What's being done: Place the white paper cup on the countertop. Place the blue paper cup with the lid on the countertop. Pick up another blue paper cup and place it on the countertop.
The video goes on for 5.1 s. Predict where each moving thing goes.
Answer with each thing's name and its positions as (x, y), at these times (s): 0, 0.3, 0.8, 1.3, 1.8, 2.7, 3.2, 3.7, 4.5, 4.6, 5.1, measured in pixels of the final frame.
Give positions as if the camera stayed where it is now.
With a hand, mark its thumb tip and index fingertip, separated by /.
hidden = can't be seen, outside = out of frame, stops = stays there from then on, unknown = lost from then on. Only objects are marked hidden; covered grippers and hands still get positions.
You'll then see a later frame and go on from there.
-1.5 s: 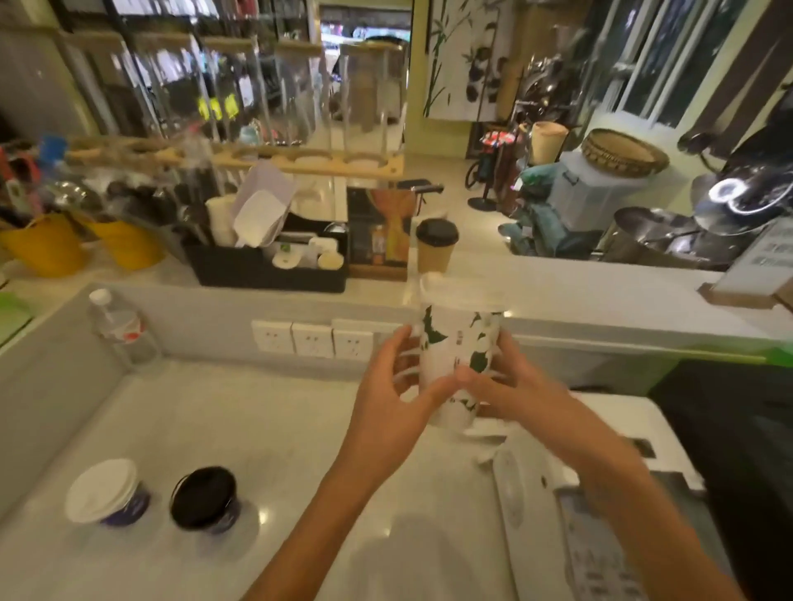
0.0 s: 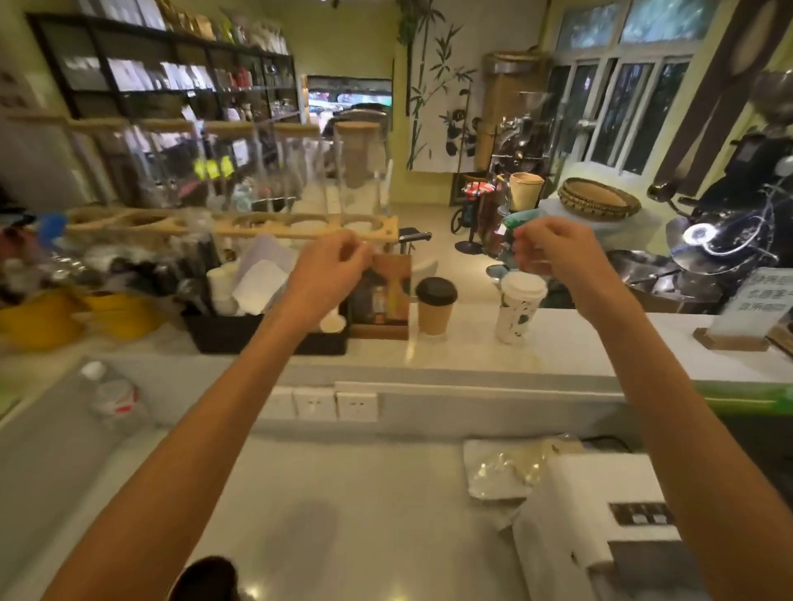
blue paper cup with black lid: (206, 585) (206, 585) (191, 600) (295, 416) (563, 367) (592, 318) stops
blue paper cup with white lid: outside outside outside outside outside outside outside outside (130, 503) (174, 437) (607, 383)
left hand: (368, 243)/(368, 260) (165, 436)/(170, 443) outside/(176, 590) (253, 462)/(283, 425) (568, 406)/(538, 358) (583, 337)/(572, 319) (560, 318)/(563, 332) (223, 562)/(229, 582) (113, 532)/(110, 492) (158, 449)/(150, 422) (606, 401)/(570, 356)
right hand: (524, 228)/(513, 237) (280, 408)/(269, 429) outside/(229, 566) (302, 388)/(310, 392) (559, 399)/(555, 377) (592, 339)/(585, 318) (649, 313)/(635, 317) (308, 564)/(294, 596) (153, 538)/(154, 479) (174, 467)/(188, 413) (618, 393)/(598, 376)

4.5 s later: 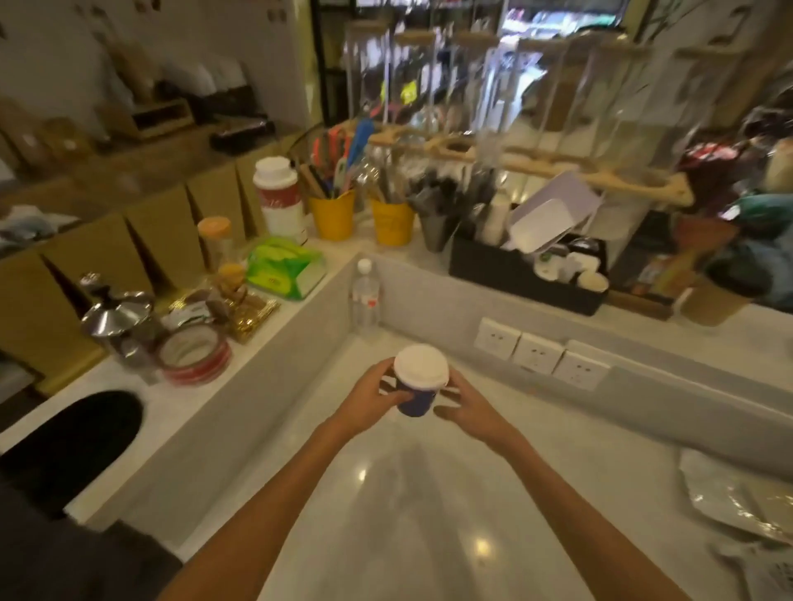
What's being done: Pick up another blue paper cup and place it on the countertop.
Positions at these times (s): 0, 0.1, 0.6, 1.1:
blue paper cup with white lid: (419, 379) (483, 342) outside outside
left hand: (410, 396)/(406, 365) (479, 349)/(463, 323) outside outside
right hand: (435, 413)/(434, 367) (489, 368)/(494, 326) outside outside

